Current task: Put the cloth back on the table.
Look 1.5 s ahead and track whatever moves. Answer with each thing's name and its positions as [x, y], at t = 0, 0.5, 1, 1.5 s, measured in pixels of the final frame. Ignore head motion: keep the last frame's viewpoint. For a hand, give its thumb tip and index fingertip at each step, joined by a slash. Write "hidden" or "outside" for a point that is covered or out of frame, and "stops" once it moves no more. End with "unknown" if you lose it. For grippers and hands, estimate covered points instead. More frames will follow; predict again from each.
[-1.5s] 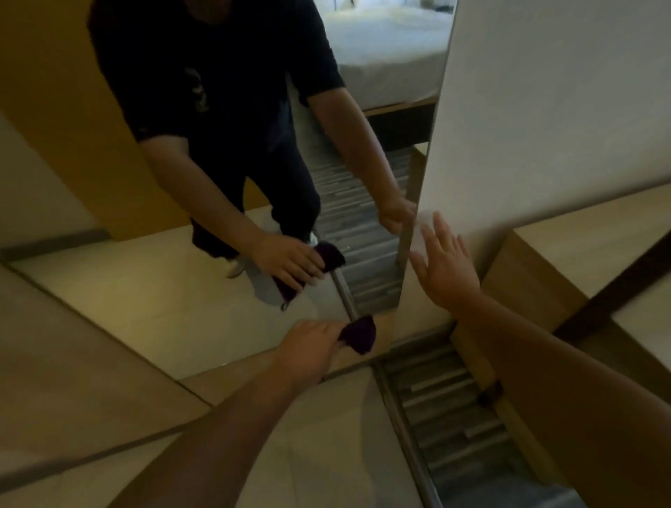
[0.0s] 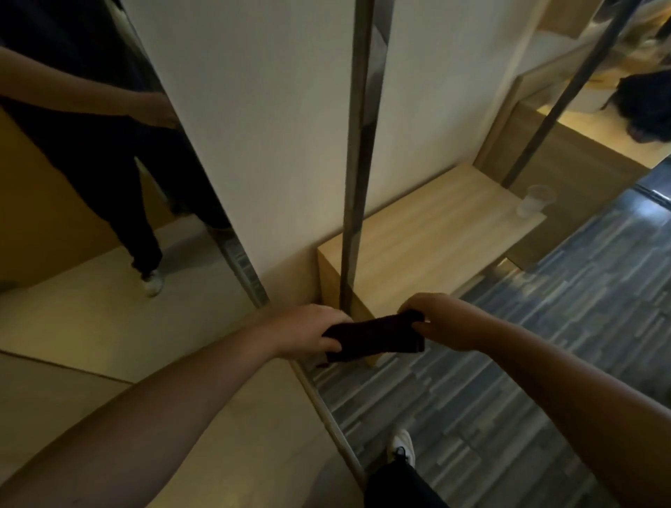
purple cloth: [375, 336] [407, 296] [401, 293] [401, 298]
left hand: [345, 341]/[357, 329] [385, 300]/[385, 298] [379, 307]/[385, 292] [385, 315]/[380, 298]
right hand: [413, 323]/[397, 314] [428, 295]/[425, 293] [425, 308]/[417, 296] [413, 316]/[414, 299]

